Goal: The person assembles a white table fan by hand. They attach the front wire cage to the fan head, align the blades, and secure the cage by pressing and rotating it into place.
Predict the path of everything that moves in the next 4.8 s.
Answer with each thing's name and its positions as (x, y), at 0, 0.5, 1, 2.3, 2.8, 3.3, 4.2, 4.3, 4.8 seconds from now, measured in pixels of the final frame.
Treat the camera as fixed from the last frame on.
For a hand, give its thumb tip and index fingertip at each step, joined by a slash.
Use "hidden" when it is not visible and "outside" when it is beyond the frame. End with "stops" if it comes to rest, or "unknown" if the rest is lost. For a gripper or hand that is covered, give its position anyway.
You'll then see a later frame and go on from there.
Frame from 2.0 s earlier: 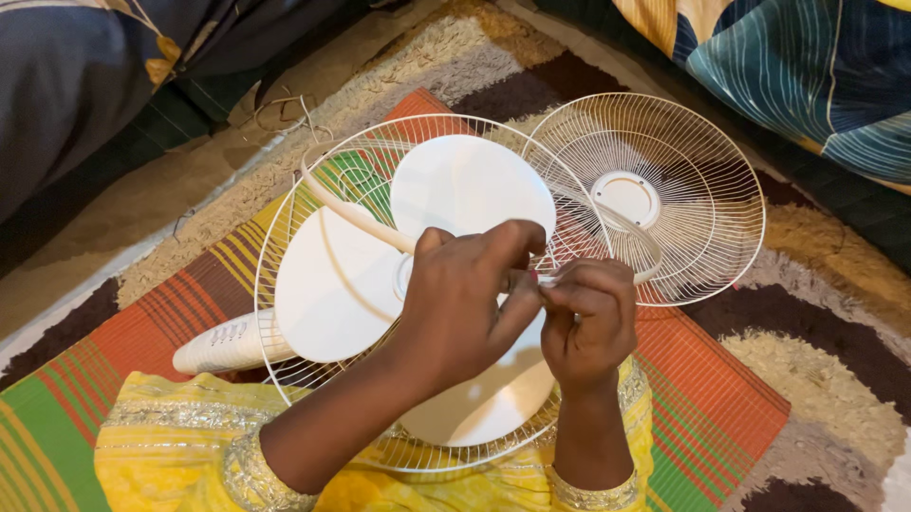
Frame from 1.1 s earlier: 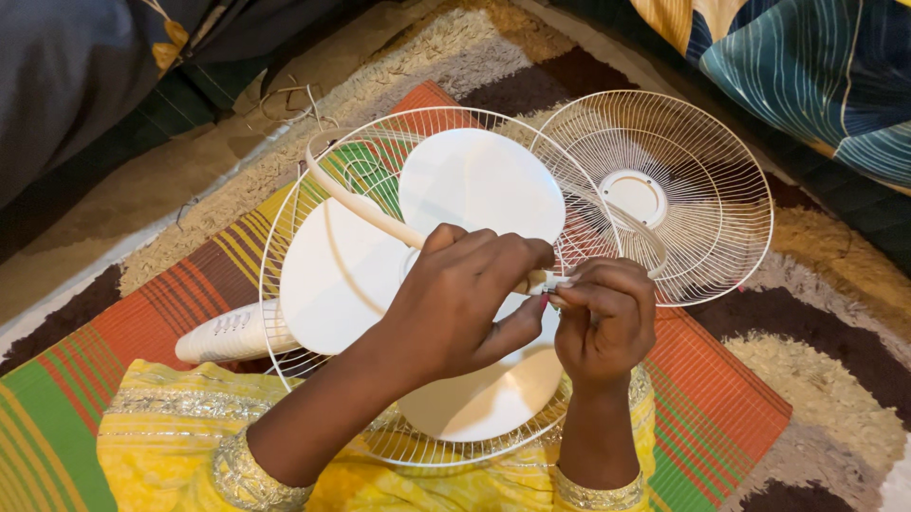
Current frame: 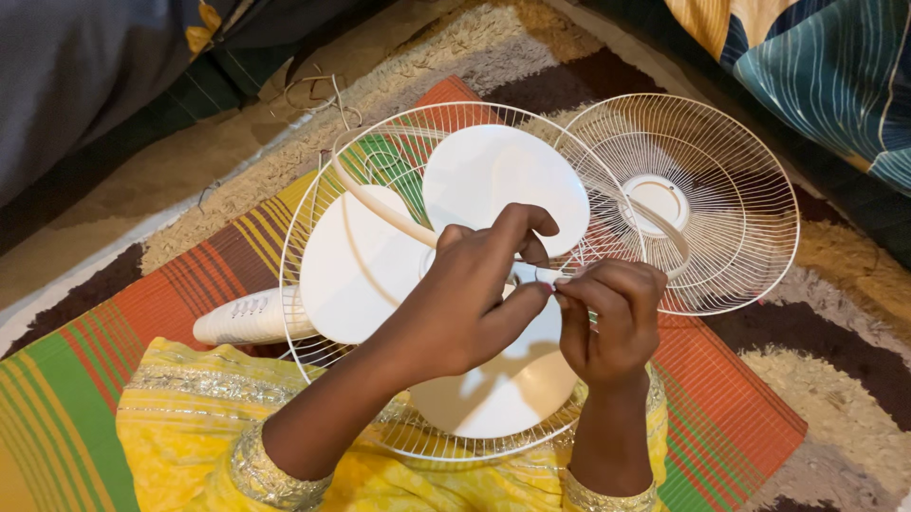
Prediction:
white plastic fan rim ring: (508, 206) (491, 207) (468, 215) (453, 246) (457, 251) (458, 250) (460, 255) stops
left hand: (542, 294)/(547, 234) (539, 298)/(552, 235) (543, 292)/(560, 245) (546, 309)/(562, 282) (556, 309)/(570, 284) (570, 316)/(582, 297) (554, 326)/(569, 302) (557, 324)/(571, 298) (551, 312)/(550, 295)
right hand: (564, 279)/(568, 279) (560, 286)/(572, 281) (577, 280)/(581, 274) (589, 294)/(592, 289) (591, 292)/(592, 289) (583, 298)/(593, 295) (590, 292)/(587, 299) (590, 291)/(587, 298) (579, 290)/(578, 296)

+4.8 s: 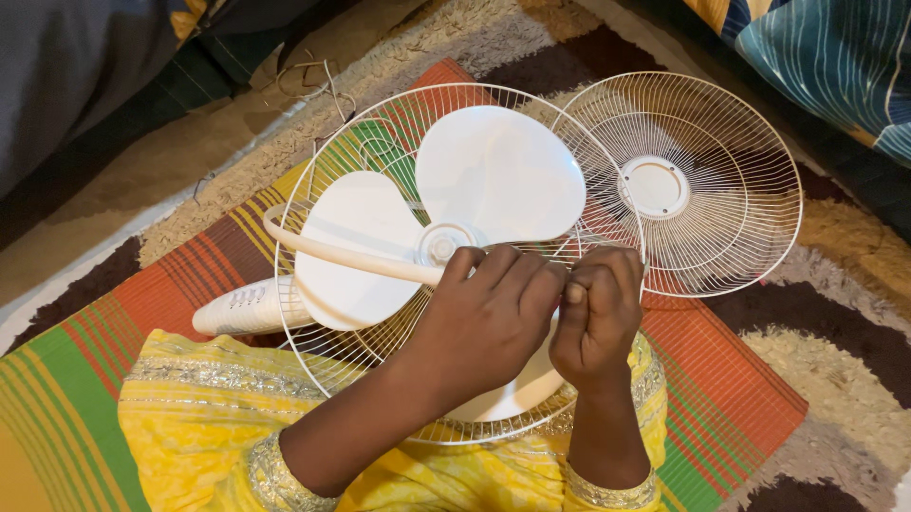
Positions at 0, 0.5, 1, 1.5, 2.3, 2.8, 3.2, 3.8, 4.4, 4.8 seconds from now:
white plastic fan rim ring: (453, 253) (455, 245) (452, 248) (458, 250) (456, 255) (458, 260) (461, 257) (458, 283) (427, 326) (449, 309)
left hand: (543, 304)/(541, 286) (544, 311)/(559, 282) (547, 304)/(555, 273) (548, 313)/(553, 276) (528, 322)/(540, 285) (529, 332)/(535, 302) (518, 327)/(526, 296) (494, 398)/(496, 386) outside/(431, 507) (417, 496)/(420, 490)
right hand: (571, 280)/(571, 286) (580, 275)/(580, 286) (574, 280)/(574, 286) (578, 281)/(576, 291) (550, 303)/(574, 295) (579, 311)/(603, 293) (586, 306)/(611, 294) (659, 244)/(659, 229) (623, 237)/(590, 235) (627, 240)/(602, 233)

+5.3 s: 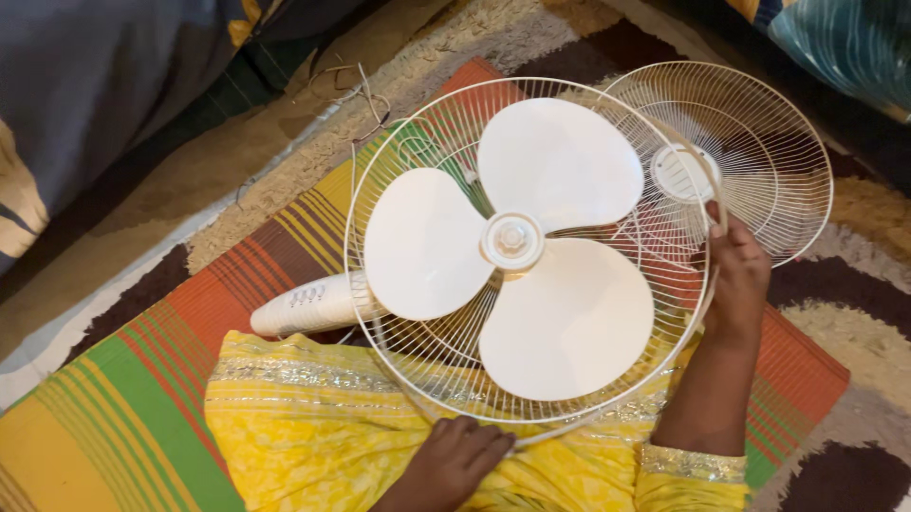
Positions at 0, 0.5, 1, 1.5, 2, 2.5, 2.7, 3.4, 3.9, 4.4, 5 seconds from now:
white plastic fan rim ring: (535, 270) (522, 260) (525, 256) (510, 259) (508, 258) (505, 258) (501, 263) (498, 251) stops
white table fan with blades and rear cage: (512, 242) (502, 243) (500, 244) (485, 244) (481, 239) (478, 236) (474, 246) stops
left hand: (490, 462)/(508, 435) (423, 417)/(427, 399) (328, 287)/(326, 271) (338, 244)/(344, 240) (329, 238)/(339, 234) (334, 239)/(338, 235) (333, 235)/(337, 227) (326, 229)/(331, 221) stops
right hand: (715, 231)/(713, 214) (698, 241)/(702, 217) (697, 242)/(696, 223) (681, 228)/(683, 214) (610, 108)/(620, 119) (572, 97)/(596, 108) (570, 101)/(604, 102) (554, 91)/(560, 74) (556, 91)/(567, 85) (553, 89)/(558, 81) (548, 92)/(556, 84)

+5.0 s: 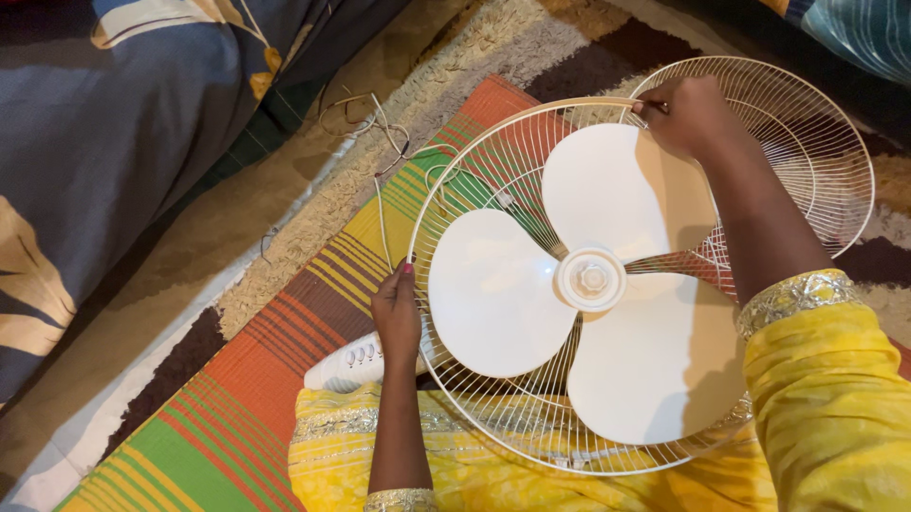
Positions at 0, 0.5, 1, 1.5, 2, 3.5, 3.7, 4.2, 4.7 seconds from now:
white plastic fan rim ring: (591, 282) (588, 281) (588, 281) (580, 282) (582, 281) (574, 276) (575, 277) (570, 267) (563, 247)
white table fan with blades and rear cage: (589, 280) (587, 280) (586, 279) (580, 285) (577, 289) (562, 285) (565, 284) (558, 262) (545, 239)
left hand: (407, 270)/(409, 260) (408, 270)/(407, 258) (409, 270)/(413, 265) (403, 270)/(406, 269) (401, 271)/(406, 272) (392, 275)/(396, 271) (392, 277)/(396, 272) (392, 281)/(393, 273) (385, 281)/(390, 284)
right hand: (635, 112)/(640, 102) (633, 108)/(639, 101) (635, 107)/(641, 102) (645, 116)/(645, 109) (670, 134)/(670, 115) (762, 317)/(778, 283) (767, 319)/(780, 292) (764, 262)/(772, 237) (748, 199)/(756, 177)

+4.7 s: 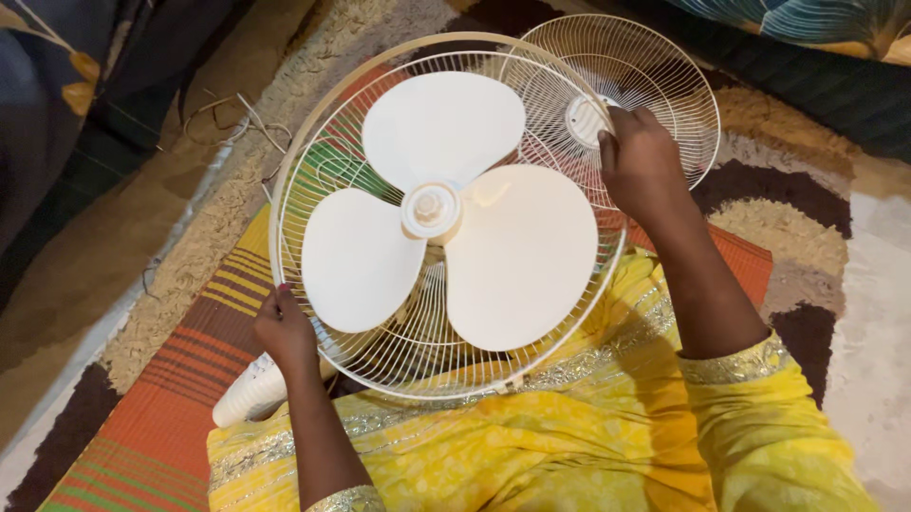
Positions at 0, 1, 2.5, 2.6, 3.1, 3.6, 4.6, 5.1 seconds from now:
white plastic fan rim ring: (450, 215) (464, 224) (480, 236) (480, 234) (474, 237) (479, 244) (472, 261) (471, 262)
white table fan with blades and rear cage: (430, 210) (463, 227) (479, 231) (476, 233) (461, 227) (462, 233) (473, 245) (472, 247)
left hand: (282, 286)/(292, 289) (290, 282)/(303, 282) (297, 267)/(308, 276) (296, 268)/(306, 262) (288, 269)/(288, 256) (292, 277)/(292, 265) stops
right hand: (603, 135)/(606, 112) (658, 169)/(660, 146) (686, 207)/(673, 184) (681, 204)/(670, 175) (661, 187)/(650, 160) (631, 156)/(628, 143) (519, 84)/(527, 91) (519, 87)/(530, 94)

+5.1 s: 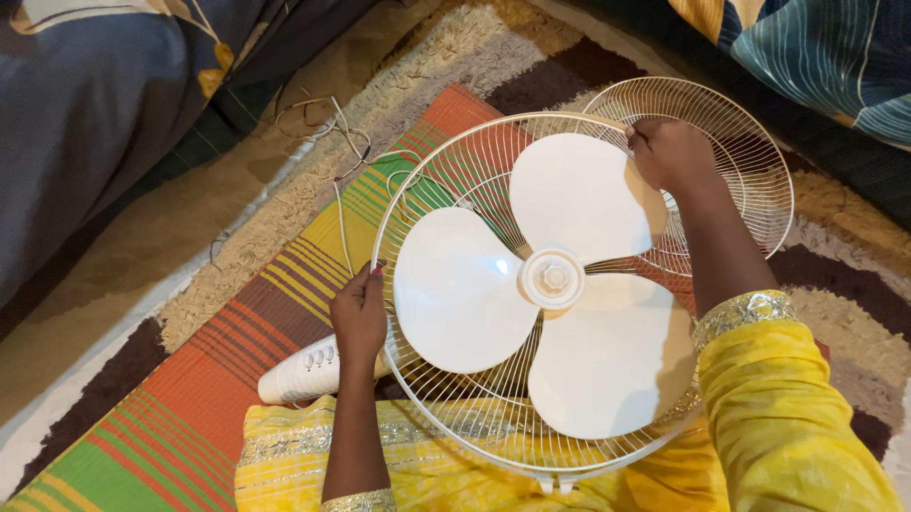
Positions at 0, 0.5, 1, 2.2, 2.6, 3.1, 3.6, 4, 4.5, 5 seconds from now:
white plastic fan rim ring: (548, 293) (549, 292) (548, 291) (544, 284) (543, 284) (548, 274) (549, 276) (546, 271) (555, 275) (553, 274)
white table fan with blades and rear cage: (552, 279) (553, 282) (552, 287) (544, 299) (543, 300) (542, 294) (541, 298) (535, 291) stops
left hand: (375, 271)/(377, 263) (375, 272)/(376, 260) (377, 271)/(374, 262) (368, 275)/(371, 273) (367, 275)/(372, 281) (366, 273)/(371, 275) (369, 275)/(373, 277) (370, 274)/(373, 271) (375, 271)/(375, 269) (374, 266)/(378, 263)
right hand: (630, 132)/(636, 140) (639, 135)/(640, 143) (645, 141)/(652, 150) (725, 245)/(722, 231) (727, 268)/(727, 252) (729, 350)/(725, 325) (719, 358)/(718, 335) (664, 415)/(664, 383) (667, 436)/(662, 393) (669, 415)/(673, 384)

